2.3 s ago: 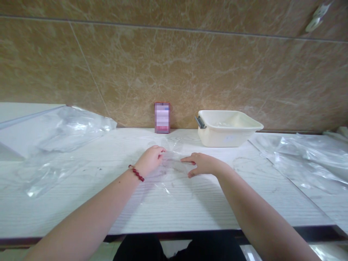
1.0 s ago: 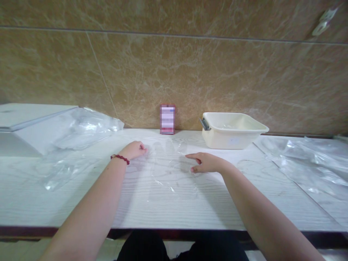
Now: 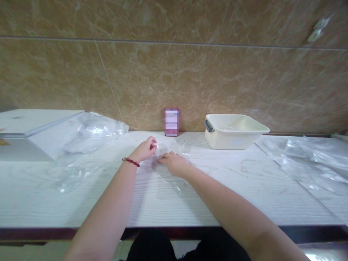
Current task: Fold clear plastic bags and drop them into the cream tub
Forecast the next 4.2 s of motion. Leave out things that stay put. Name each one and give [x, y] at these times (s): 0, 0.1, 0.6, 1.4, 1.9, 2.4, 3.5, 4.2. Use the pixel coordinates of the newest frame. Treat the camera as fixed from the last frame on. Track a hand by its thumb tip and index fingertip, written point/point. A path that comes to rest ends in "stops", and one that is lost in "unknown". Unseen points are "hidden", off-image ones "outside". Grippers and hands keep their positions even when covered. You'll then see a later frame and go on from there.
clear plastic bag: [174, 170] [174, 170] [175, 171] [174, 171] [174, 171] [174, 171] [174, 167] [175, 152]
left hand: [157, 147]/[157, 144] [159, 148]/[159, 144] [162, 155]/[161, 150] [159, 158]/[162, 156] [159, 162]/[162, 156] [159, 162]/[161, 156] [163, 154]/[165, 150] [163, 145]/[168, 147]
right hand: [168, 163]/[159, 161] [166, 159]/[161, 154] [166, 154]/[163, 150] [175, 160]/[171, 160] [178, 159]/[173, 160] [174, 162]/[173, 156] [194, 192]/[192, 192] [182, 140]/[181, 142]

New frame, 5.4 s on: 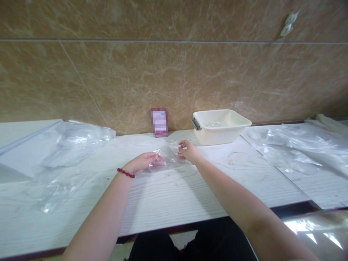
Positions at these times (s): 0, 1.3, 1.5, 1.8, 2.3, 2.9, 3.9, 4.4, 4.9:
clear plastic bag: [170, 157] [169, 158] [169, 157] [168, 156] [167, 155] [165, 155] [170, 170] [167, 175] [167, 175]
left hand: [160, 158]/[164, 159] [158, 156]/[157, 158] [158, 157]/[158, 159] [156, 155]/[155, 153] [154, 151]/[154, 148] [153, 154]/[149, 148] [155, 161]/[153, 161] [146, 161]/[144, 161] [149, 164]/[148, 150]
right hand: [179, 148]/[179, 145] [178, 150]/[178, 147] [179, 149]/[179, 146] [179, 151]/[178, 148] [178, 152]/[176, 148] [177, 150]/[175, 142] [197, 177]/[185, 180] [174, 162]/[168, 163] [157, 182]/[152, 174]

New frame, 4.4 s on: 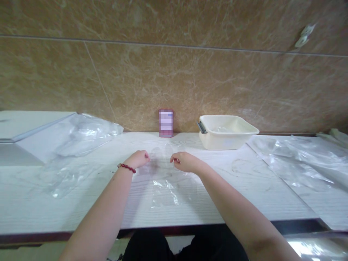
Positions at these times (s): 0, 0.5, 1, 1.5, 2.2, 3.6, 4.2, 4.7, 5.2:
clear plastic bag: [170, 175] [169, 175] [169, 174] [170, 175] hidden [169, 156] stops
left hand: [151, 159]/[148, 159] [153, 162]/[152, 148] [157, 163]/[161, 147] [157, 162]/[160, 158] unknown
right hand: [178, 162]/[171, 163] [160, 180]/[155, 172] [165, 162]/[165, 151] [167, 167]/[163, 164] [174, 184]/[172, 180] [175, 143]/[175, 146] [182, 153]/[185, 150] [179, 154]/[182, 148] [181, 152]/[182, 148]

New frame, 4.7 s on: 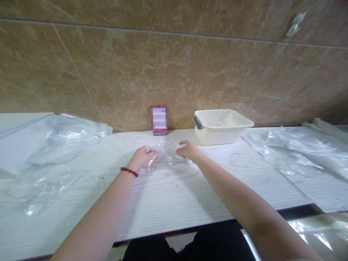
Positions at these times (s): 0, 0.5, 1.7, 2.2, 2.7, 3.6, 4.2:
clear plastic bag: [167, 154] [166, 153] [174, 148] [171, 151] stops
left hand: [157, 151]/[155, 153] [155, 146]/[155, 147] [161, 154]/[160, 159] [153, 146]/[152, 145] [161, 149]/[157, 144] [157, 155]/[159, 148] [156, 153]/[158, 148]
right hand: [176, 152]/[178, 145] [178, 150]/[178, 146] [185, 146]/[185, 144] [183, 149]/[183, 143] stops

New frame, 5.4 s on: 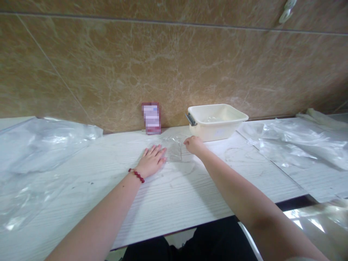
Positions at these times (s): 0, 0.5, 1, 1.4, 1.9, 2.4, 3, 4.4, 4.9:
left hand: [165, 158]/[166, 149] [165, 159]/[166, 149] [165, 159]/[166, 149] [166, 159]/[166, 149] [167, 160]/[168, 151] [167, 161]/[165, 149] [173, 150]/[173, 143] [169, 148]/[165, 141] [170, 149]/[164, 138]
right hand: [185, 143]/[184, 144] [180, 143]/[180, 144] [178, 140]/[178, 141] [177, 137]/[177, 139] [180, 139]/[178, 136] [169, 149]/[170, 141] [171, 150]/[172, 139] [182, 160]/[180, 160] [181, 157]/[178, 156]

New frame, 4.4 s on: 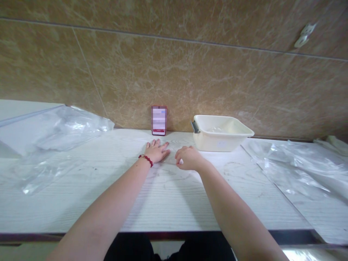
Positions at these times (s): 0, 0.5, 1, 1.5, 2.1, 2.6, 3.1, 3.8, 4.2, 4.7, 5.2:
clear plastic bag: [171, 152] [171, 152] [167, 145] [159, 157] [163, 155] [164, 158] [166, 155] [163, 143] [164, 143] [166, 146] [163, 148]
left hand: [170, 151]/[168, 143] [170, 151]/[167, 140] [161, 144]/[167, 145] [154, 149]/[159, 146] [158, 153]/[161, 149] [148, 140]/[159, 140] [158, 147]/[167, 149] [156, 144]/[161, 142] [160, 149]/[160, 142] [162, 154]/[163, 142] [159, 154]/[160, 146]
right hand: [180, 164]/[178, 164] [179, 161]/[177, 159] [189, 138]/[179, 138] [171, 153]/[170, 154] [173, 150]/[173, 149] [174, 151]/[178, 152] [177, 145]/[182, 149] [169, 149]/[171, 149] [171, 149]/[174, 145] [172, 149]/[172, 150] [173, 147]/[175, 149]

